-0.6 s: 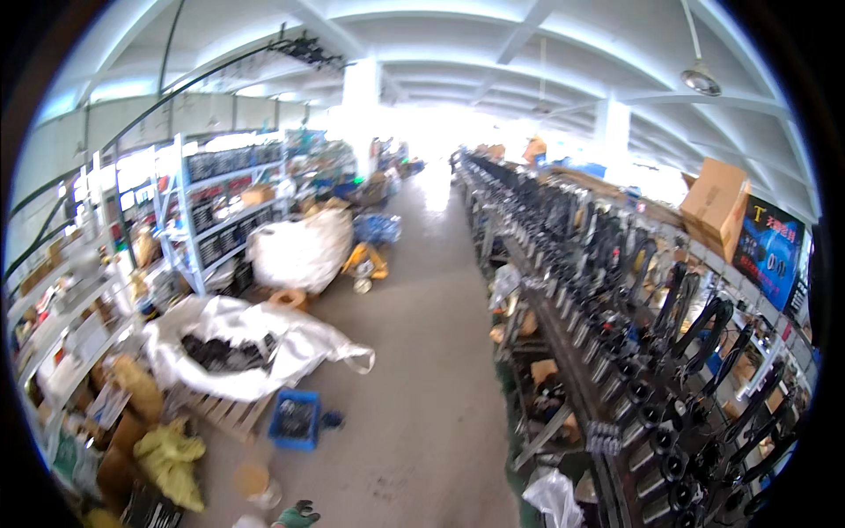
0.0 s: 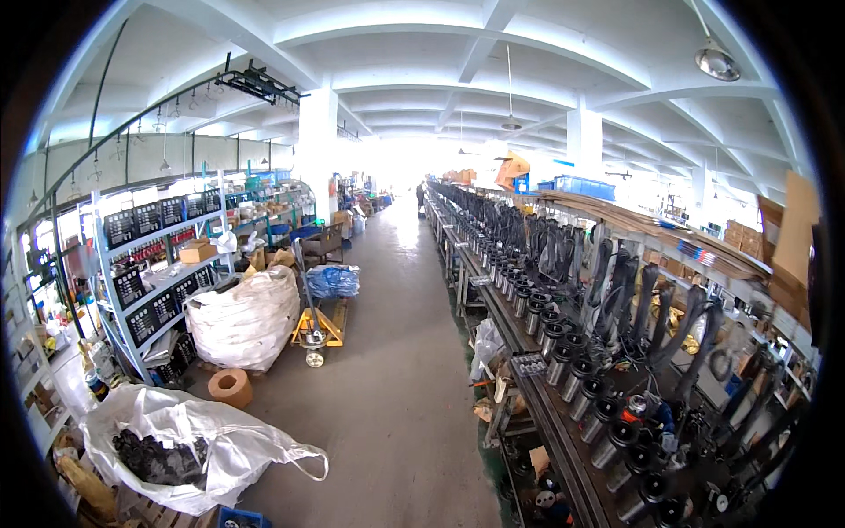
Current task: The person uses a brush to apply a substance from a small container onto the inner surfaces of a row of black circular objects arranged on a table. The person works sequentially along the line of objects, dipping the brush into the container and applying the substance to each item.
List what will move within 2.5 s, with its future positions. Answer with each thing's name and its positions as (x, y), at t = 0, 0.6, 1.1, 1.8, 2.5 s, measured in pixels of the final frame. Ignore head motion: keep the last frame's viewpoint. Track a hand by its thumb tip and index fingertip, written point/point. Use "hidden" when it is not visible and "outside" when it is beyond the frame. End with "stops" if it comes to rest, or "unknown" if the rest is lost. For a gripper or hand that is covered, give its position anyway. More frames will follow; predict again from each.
left hand: outside (340, 426)/(335, 423) (347, 413)/(339, 417) (363, 307)/(361, 307) (385, 258)/(384, 259)
right hand: (470, 497)/(463, 505) (479, 438)/(475, 444) (462, 369)/(458, 373) (454, 342)/(453, 345) (454, 289)/(455, 292)

